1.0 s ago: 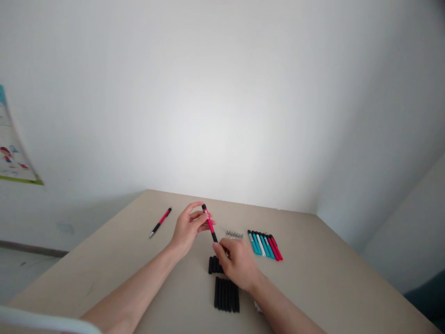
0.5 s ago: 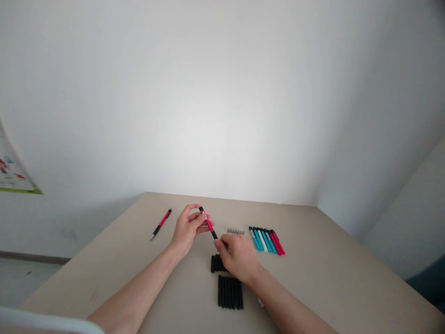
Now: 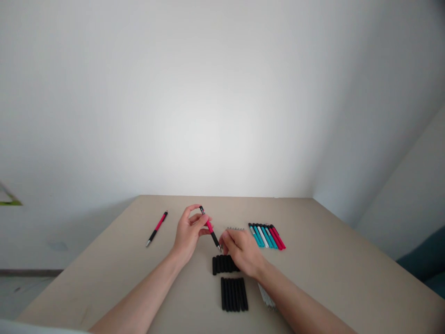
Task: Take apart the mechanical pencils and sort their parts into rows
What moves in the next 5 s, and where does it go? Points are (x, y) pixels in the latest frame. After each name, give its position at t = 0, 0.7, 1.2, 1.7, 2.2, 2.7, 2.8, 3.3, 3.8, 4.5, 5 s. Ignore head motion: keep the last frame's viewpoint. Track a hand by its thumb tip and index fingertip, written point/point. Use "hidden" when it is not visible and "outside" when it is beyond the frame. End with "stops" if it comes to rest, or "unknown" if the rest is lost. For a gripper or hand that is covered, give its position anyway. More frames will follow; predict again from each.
red and black mechanical pencil: (211, 230) (219, 229) (212, 224) (225, 233) (228, 223) (229, 223) (230, 224) (230, 226) (216, 225) (224, 221) (224, 223)
left hand: (208, 215)/(201, 207) (219, 229)/(222, 227) (210, 219)/(212, 214) (224, 235)/(227, 234) (214, 224)/(215, 232) (218, 224)/(221, 234) (218, 225)/(221, 235) (219, 228)/(213, 245) (202, 213)/(201, 230) (209, 218)/(208, 230) (211, 220)/(210, 224)
right hand: (224, 232)/(222, 248) (223, 237)/(222, 239) (238, 220)/(233, 220) (230, 227)/(227, 230) (238, 217)/(236, 223) (244, 214)/(241, 217) (244, 212)/(241, 218) (242, 213)/(244, 225) (233, 224)/(227, 231) (239, 219)/(235, 219) (240, 218)/(235, 221)

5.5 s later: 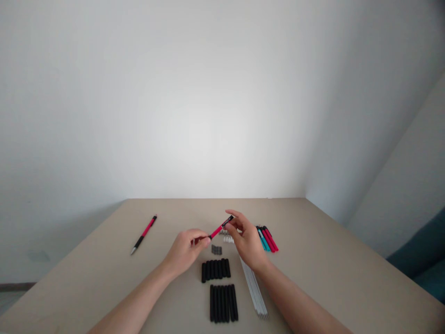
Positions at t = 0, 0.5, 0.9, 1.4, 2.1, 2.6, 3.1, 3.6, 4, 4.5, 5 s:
red and black mechanical pencil: (216, 232) (172, 228) (163, 230) (154, 229) (155, 227) (154, 226) (153, 226) (157, 226) (156, 225) (155, 225) (156, 229)
red and black mechanical pencil: (145, 234) (145, 234) (145, 234) (145, 234) (150, 223) (150, 224) (151, 222) (155, 224) stops
left hand: (210, 237)/(210, 248) (175, 228)/(172, 227) (162, 232)/(159, 234) (155, 230)/(149, 233) (153, 226)/(149, 224) (153, 226)/(150, 225) (153, 226)/(152, 227) (157, 227)/(153, 228) (156, 225)/(150, 230) (156, 223)/(153, 221) (151, 227)/(149, 232)
right hand: (228, 225)/(226, 212) (227, 228)/(223, 218) (226, 230)/(222, 220) stops

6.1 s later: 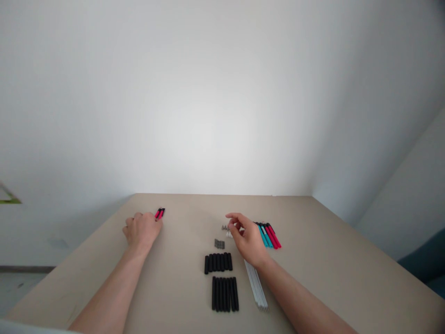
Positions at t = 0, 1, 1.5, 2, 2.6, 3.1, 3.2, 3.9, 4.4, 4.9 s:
red and black mechanical pencil: (157, 214) (158, 215) (155, 219) (150, 225) stops
red pencil barrel with clip: (275, 236) hidden hidden hidden (219, 228) (218, 227) (220, 228) (213, 231) (213, 229) (206, 228)
left hand: (159, 218)/(152, 221) (159, 218)/(157, 218) (170, 214)/(169, 206) (197, 223)/(196, 232) (221, 233)/(220, 223) (216, 228)/(220, 228) (215, 229)/(220, 232) (208, 235)/(216, 237) (212, 232)/(217, 235) (209, 229)/(218, 221)
right hand: (232, 225)/(226, 218) (257, 208)/(254, 204) (275, 222)/(274, 222) unknown

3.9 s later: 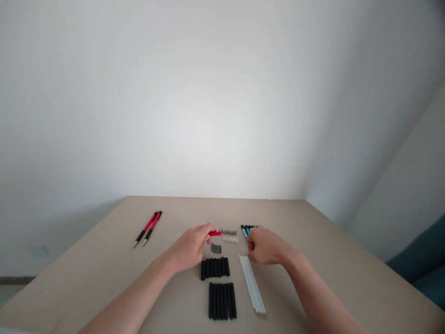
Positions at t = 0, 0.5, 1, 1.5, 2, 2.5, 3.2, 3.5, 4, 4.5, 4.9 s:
red pencil barrel with clip: (211, 234) (211, 232) (205, 231) (207, 231) (203, 221) (204, 224) (207, 227) (208, 227) (209, 229) stops
small white plastic piece: hidden hidden (224, 239) (224, 239) (224, 239) (224, 239) (224, 239) (224, 239) (224, 237) (217, 231) (216, 231)
left hand: (205, 239)/(214, 240) (210, 236)/(215, 238) (207, 232)/(217, 224) (207, 232)/(216, 232) (206, 223)/(206, 223) (209, 220)/(204, 219) (211, 231)/(212, 230) (210, 231)/(212, 232) (208, 232)/(216, 232) (213, 231)/(216, 237) (213, 232)/(215, 239)
right hand: (256, 254)/(253, 258) (255, 259)/(253, 259) (253, 260)/(253, 260) (253, 257)/(254, 265) (254, 257)/(254, 264) (235, 240)/(230, 239) (226, 244)/(221, 243) (229, 236)/(226, 234) (226, 235)/(225, 236) (221, 234)/(218, 233) (219, 231)/(216, 232)

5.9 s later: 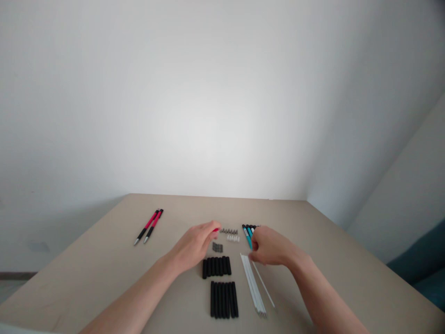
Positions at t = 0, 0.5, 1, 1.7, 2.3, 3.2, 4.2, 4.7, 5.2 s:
red pencil barrel with clip: (215, 230) (216, 236) (219, 242) (215, 236) (209, 226) hidden hidden (215, 236) (212, 234)
thin white refill tube: (262, 282) (255, 266) (229, 241) (226, 233) (215, 224) (217, 228) (219, 232) hidden hidden
black plastic tube: (236, 299) (236, 299) (236, 299) (236, 299) (236, 301) (233, 238) (235, 231) (229, 235) (225, 233)
left hand: (216, 232)/(221, 234) (217, 237)/(222, 241) (223, 244)/(229, 245) (219, 236)/(221, 240) (211, 225)/(211, 233) (212, 229)/(212, 238) (214, 232)/(216, 240) (218, 236)/(220, 242) (218, 236)/(217, 238)
right hand: (259, 254)/(258, 259) (253, 254)/(252, 260) (235, 246)/(232, 249) (234, 231)/(234, 236) (237, 289)/(244, 281) (234, 236)/(233, 241) (229, 233)/(228, 232) (224, 236)/(223, 235) (230, 232)/(225, 235)

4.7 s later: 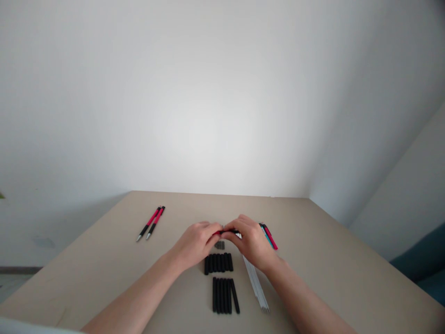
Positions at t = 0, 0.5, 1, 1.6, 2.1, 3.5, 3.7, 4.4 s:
black plastic tube: (231, 232) (227, 230) (227, 229) (225, 230) (225, 232) (236, 228) (239, 220) (233, 241)
left hand: (220, 233)/(222, 239) (220, 233)/(219, 236) (219, 233)/(218, 236) (220, 233)/(218, 237) (221, 234)/(218, 238) (219, 230)/(222, 235) (214, 227)/(216, 232) (212, 231)/(213, 239)
right hand: (225, 233)/(225, 232) (232, 229)/(227, 233) (232, 231)/(229, 232) (231, 231)/(230, 235) (230, 229)/(232, 238) (233, 228)/(229, 230) (241, 221)/(232, 221) (225, 247)/(223, 242)

